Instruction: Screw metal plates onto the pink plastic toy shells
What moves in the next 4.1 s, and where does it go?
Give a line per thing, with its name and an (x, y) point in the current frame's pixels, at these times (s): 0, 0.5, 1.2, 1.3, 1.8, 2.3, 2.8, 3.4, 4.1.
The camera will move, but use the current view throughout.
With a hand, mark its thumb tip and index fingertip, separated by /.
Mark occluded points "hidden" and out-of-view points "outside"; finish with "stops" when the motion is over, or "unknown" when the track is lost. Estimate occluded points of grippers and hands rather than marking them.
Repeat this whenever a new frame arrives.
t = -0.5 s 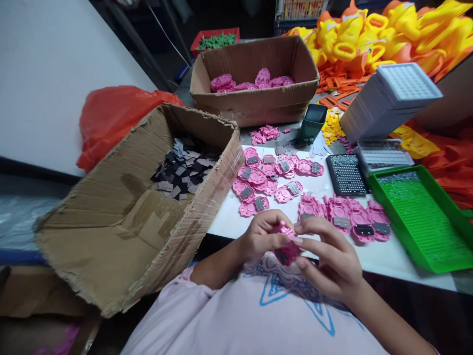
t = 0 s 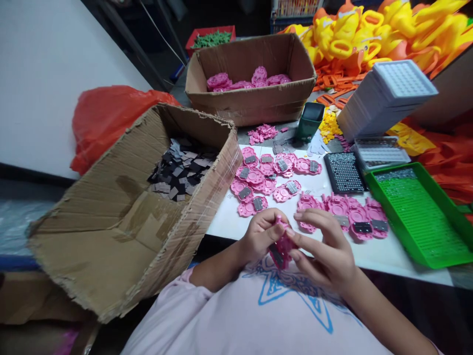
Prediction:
pink toy shell with metal plate: (282, 246) (276, 243) (285, 232) (288, 224) (307, 212) stops
pink toy shell with metal plate: (287, 190) (287, 190) (287, 190) (287, 190) (287, 190) (287, 190) (287, 190) (285, 183) (275, 184)
left hand: (283, 226)/(285, 229) (279, 219)/(280, 226) (280, 214)/(282, 216) (283, 217)/(284, 217) (285, 207)/(282, 195) (310, 226)/(311, 212) (291, 202)/(289, 187) (285, 196)/(278, 176) (279, 196)/(269, 174)
right hand: (296, 250)/(289, 236) (306, 251)/(297, 240) (294, 239)/(305, 231) (293, 234)/(303, 225) (336, 209)/(337, 205) (341, 205)/(345, 201) (351, 189)/(355, 187) (331, 141)/(340, 138) (326, 136)/(329, 135)

